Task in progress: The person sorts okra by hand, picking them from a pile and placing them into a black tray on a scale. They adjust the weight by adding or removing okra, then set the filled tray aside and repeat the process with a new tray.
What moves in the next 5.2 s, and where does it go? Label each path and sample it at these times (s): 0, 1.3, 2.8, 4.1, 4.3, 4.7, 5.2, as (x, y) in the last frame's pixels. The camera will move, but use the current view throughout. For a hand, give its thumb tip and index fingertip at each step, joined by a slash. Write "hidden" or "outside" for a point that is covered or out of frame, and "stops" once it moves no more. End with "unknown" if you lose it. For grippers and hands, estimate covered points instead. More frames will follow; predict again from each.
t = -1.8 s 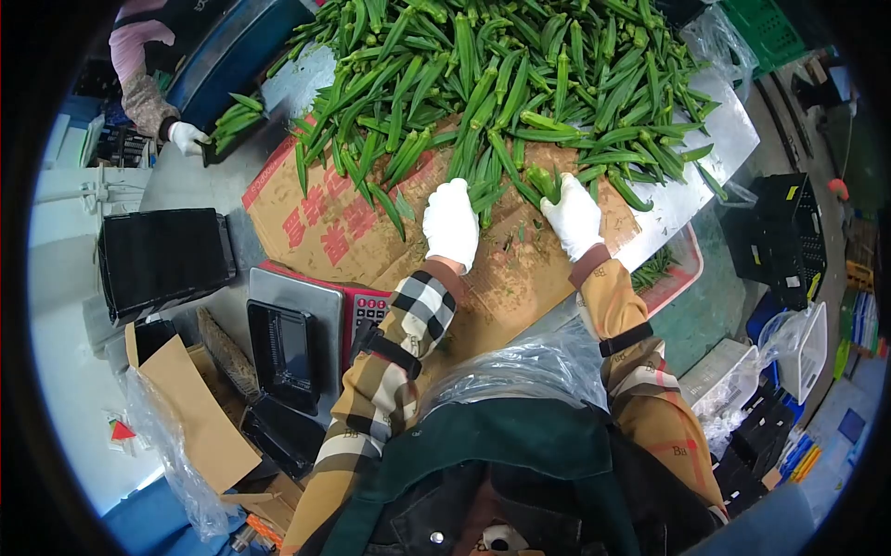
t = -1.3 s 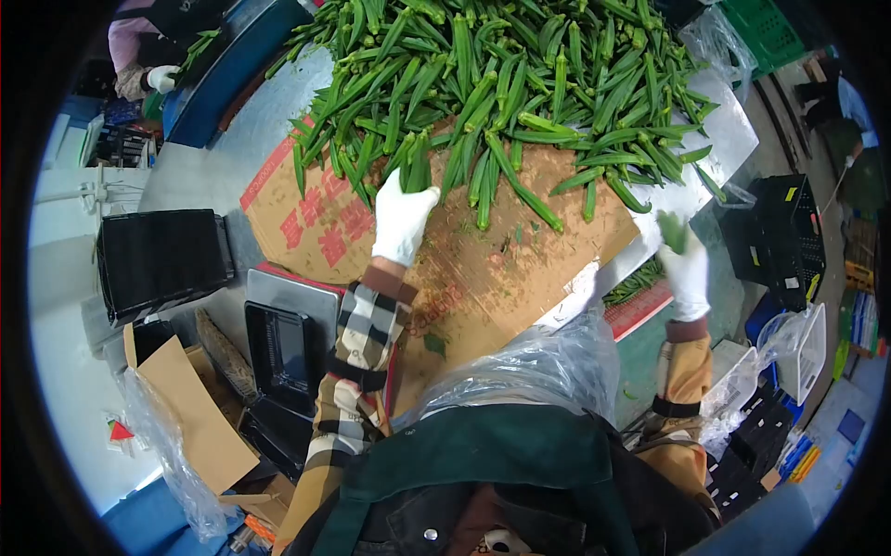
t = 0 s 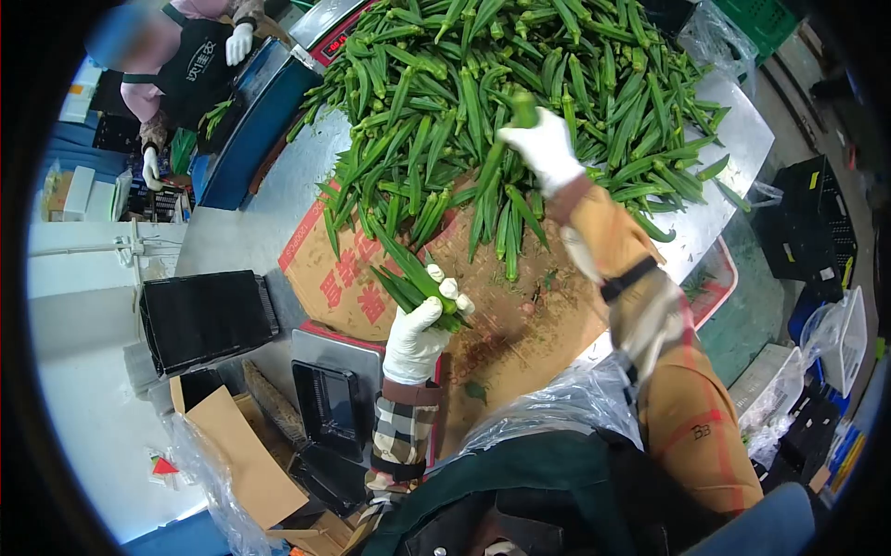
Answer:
black plastic tray: (330, 406) (330, 406) (330, 406) (330, 406) (330, 406) (330, 406) (311, 356)
bunch of green okra: (415, 282) (430, 286) (499, 337) (327, 409) (327, 409) (327, 409) (310, 360)
small bunch of green okra: (523, 111) (517, 197) (520, 346) hidden hidden hidden hidden
left hand: (435, 304)/(434, 274) (458, 297)/(460, 287) (486, 359)/(497, 326) (267, 435)/(283, 411) (266, 453)/(276, 431) (303, 460)/(312, 447) (308, 407)/(315, 406)
right hand: (506, 135)/(518, 125) (522, 215)/(532, 195) (510, 366)/(501, 336) (365, 419)/(362, 402) (462, 366)/(452, 367) (515, 351)/(504, 352) (514, 351)/(502, 352)

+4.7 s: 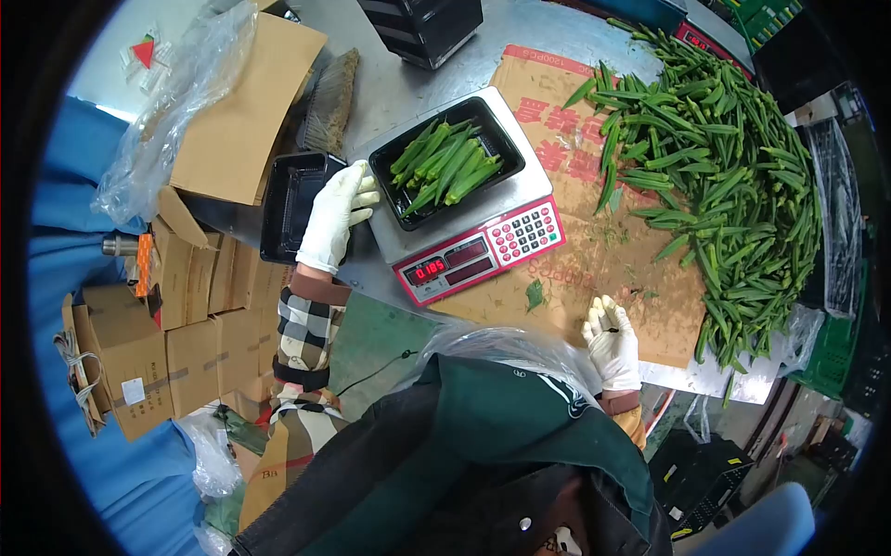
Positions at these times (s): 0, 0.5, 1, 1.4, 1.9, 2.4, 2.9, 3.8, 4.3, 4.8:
black plastic tray: (445, 161) (495, 121) (540, 49) stops
black plastic tray: (295, 206) (295, 206) (295, 206) (295, 206) (316, 208) (354, 116) (477, 164) stops
bunch of green okra: (444, 163) (491, 120) (541, 49) stops
green okra pod: hidden hidden (718, 337) (702, 340) (678, 412) hidden hidden hidden hidden hidden
small bunch of green okra: hidden hidden hidden hidden hidden (712, 265) (699, 266) (738, 272) (726, 293) hidden
left hand: (359, 166)/(370, 168) (446, 140)/(445, 147) (532, 52)/(522, 59) (346, 100)/(321, 84) (316, 186)/(320, 183) (368, 161)/(365, 153) (485, 174)/(489, 156) (490, 166)/(494, 151) (488, 167)/(492, 152) (570, 118)/(572, 117)
right hand: (618, 307)/(606, 298) (618, 306)/(604, 297) (654, 328)/(645, 320) (692, 354)/(702, 354) (672, 413)/(674, 415) (716, 284)/(722, 279) (695, 269)/(708, 263) (757, 258)/(754, 257) (729, 281)/(731, 278) (707, 398)/(716, 398)

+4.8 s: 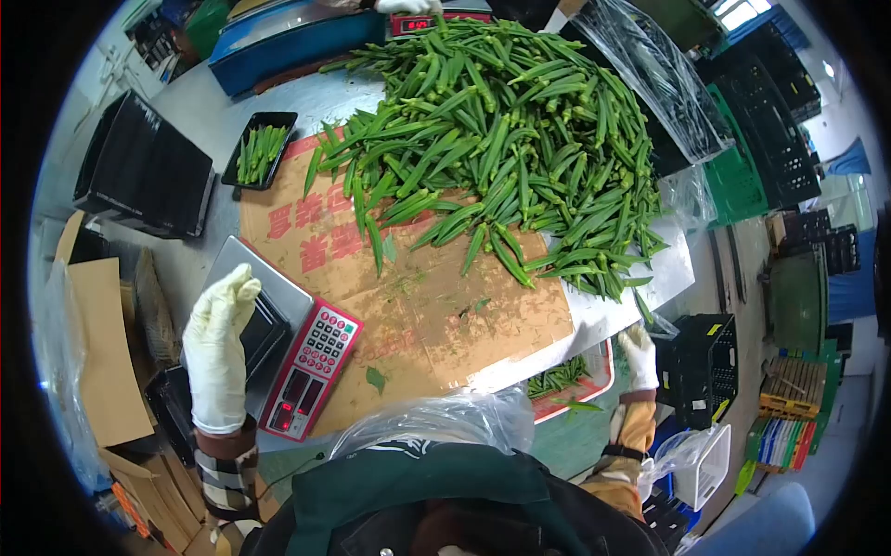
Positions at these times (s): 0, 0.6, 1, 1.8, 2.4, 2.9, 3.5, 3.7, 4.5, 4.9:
green okra pod: hidden hidden hidden (559, 293) (559, 293) (559, 293) (578, 316) hidden hidden hidden
left hand: (225, 289)/(239, 271) (356, 122)/(359, 127) (448, 158)/(421, 127) (433, 349)/(424, 318) (394, 378)/(393, 357) (393, 376)/(394, 358) (380, 375)/(381, 360) (380, 375)/(382, 360) (377, 376)/(379, 363) (390, 356)/(390, 343)
right hand: (620, 336)/(632, 326) (637, 277)/(648, 281) (584, 231)/(596, 229) (468, 332)/(475, 303) (416, 319)/(416, 304) (539, 292)/(525, 277) (599, 320)/(588, 304) (628, 364)/(643, 356) (446, 348)/(448, 353) (441, 350)/(446, 349)

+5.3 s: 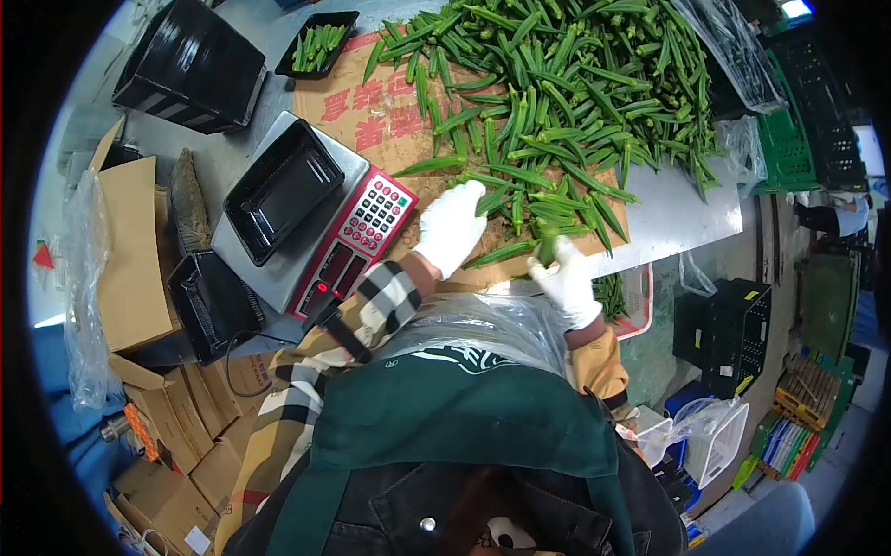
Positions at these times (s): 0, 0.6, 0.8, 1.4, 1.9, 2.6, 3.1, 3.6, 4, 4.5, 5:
bunch of green okra: (547, 242) (567, 228) (606, 226) (570, 235) (603, 217) (611, 244) (509, 219) (346, 203) (276, 190) stops
small bunch of green okra: (483, 203) (442, 181) (432, 180) (473, 201) (500, 206) (454, 149) (483, 221) hidden hidden hidden hidden
left hand: (484, 214)/(478, 197) (458, 155)/(464, 159) (453, 163)/(453, 162) (459, 202)/(463, 199) (485, 201)/(493, 194) (446, 167)/(442, 150) (472, 175)/(496, 177) (297, 147)/(337, 151) (201, 154)/(240, 151) (156, 258)/(183, 239) (253, 229)/(244, 212)
right hand: (534, 264)/(538, 243) (554, 248)/(554, 236) (588, 245)/(589, 233) (559, 252)/(572, 234) (589, 234)/(598, 212) (601, 245)/(598, 233) (510, 234)/(507, 213) (332, 206)/(320, 202) (352, 204)/(340, 214) (451, 242)/(435, 246) (462, 245)/(447, 247)

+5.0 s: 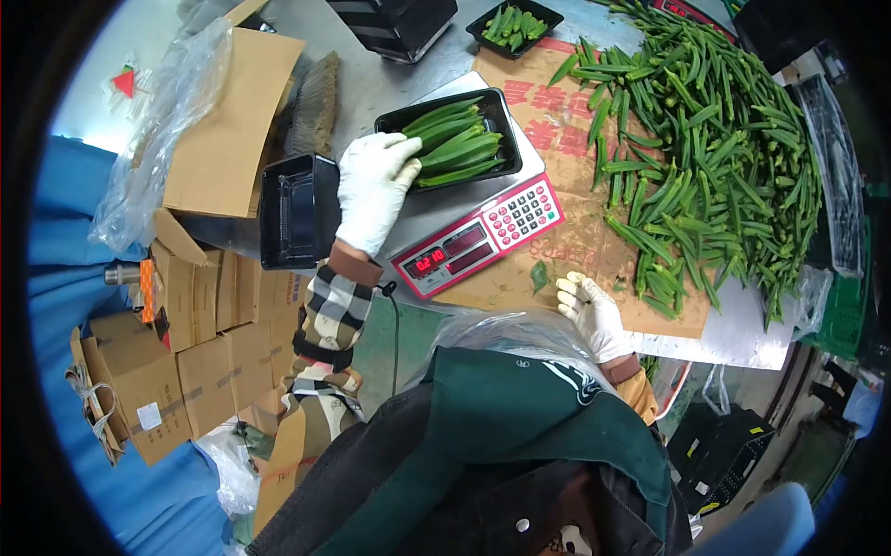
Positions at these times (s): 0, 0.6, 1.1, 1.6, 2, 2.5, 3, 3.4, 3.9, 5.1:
black plastic tray: (448, 140) (448, 140) (450, 141) (549, 55) (524, 37) (516, 24) stops
black plastic tray: (298, 211) (298, 211) (298, 211) (298, 211) (298, 211) (305, 212) (310, 212) (351, 145) (397, 157) (397, 157)
bunch of green okra: (452, 142) (452, 142) (448, 143) (542, 54) (523, 36) (517, 24) stops
long green okra pod: (454, 147) (593, 247) (609, 284) (611, 288) (627, 304) (627, 284) (641, 292) (680, 311) hidden hidden
bunch of green okra: hidden hidden hidden hidden hidden hidden hidden (665, 286) (656, 279) (678, 313)
small bunch of green okra: hidden hidden hidden hidden hidden hidden (645, 241) (645, 241) (652, 246) (657, 272)
left hand: (413, 168)/(414, 147) (537, 260)/(553, 245) (399, 169)/(397, 162) (516, 65)/(520, 75) (507, 50)/(500, 48) (387, 80)/(385, 61) (311, 210)/(307, 204) (358, 191)/(351, 175) (638, 239)/(650, 224) (656, 260)/(676, 252)
right hand: (586, 280)/(569, 275) (590, 240)/(573, 227) (618, 263)/(606, 258) (620, 265)/(610, 261) (645, 279)/(636, 274) (658, 265)/(632, 245) (674, 281)/(657, 250) (673, 307)/(676, 301) (659, 300)/(675, 270) (671, 319)/(689, 309)

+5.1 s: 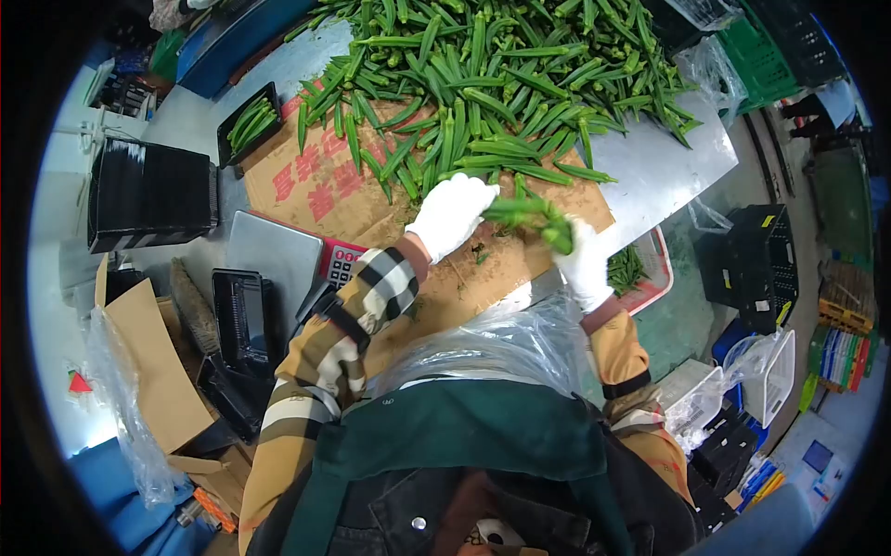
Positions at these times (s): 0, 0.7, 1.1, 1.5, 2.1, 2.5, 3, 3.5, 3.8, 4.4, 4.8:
black plastic tray: (244, 320) (244, 320) (244, 320) (244, 320) (244, 320) (244, 320) (259, 285) (279, 257) stops
bunch of green okra: (555, 231) (539, 229) (673, 287) (529, 241) (249, 295) (233, 326) (256, 287) (283, 252) stops
small bunch of green okra: (510, 210) (436, 227) (595, 192) (502, 212) hidden hidden hidden hidden hidden hidden hidden
green okra pods: hidden hidden hidden hidden hidden hidden hidden (528, 162) (528, 171) (272, 243) (272, 243)
left hand: (480, 213)/(494, 187) (431, 227)/(469, 207) (577, 248)/(581, 211) (511, 264)/(513, 229) (236, 322)/(232, 293) (198, 350)/(196, 336) (238, 320)/(213, 308) (230, 310)/(209, 297) (232, 317)/(216, 305) (232, 330)/(219, 318) (218, 336)/(206, 326)
right hand: (553, 242)/(564, 217) (525, 244)/(527, 232) (638, 314)/(637, 248) (530, 258)/(525, 247) (234, 306)/(241, 283) (351, 264)/(340, 265) (556, 232)/(551, 225) (530, 190)/(539, 171) (521, 192)/(523, 182) (307, 275)/(293, 241) (498, 262)/(498, 255)

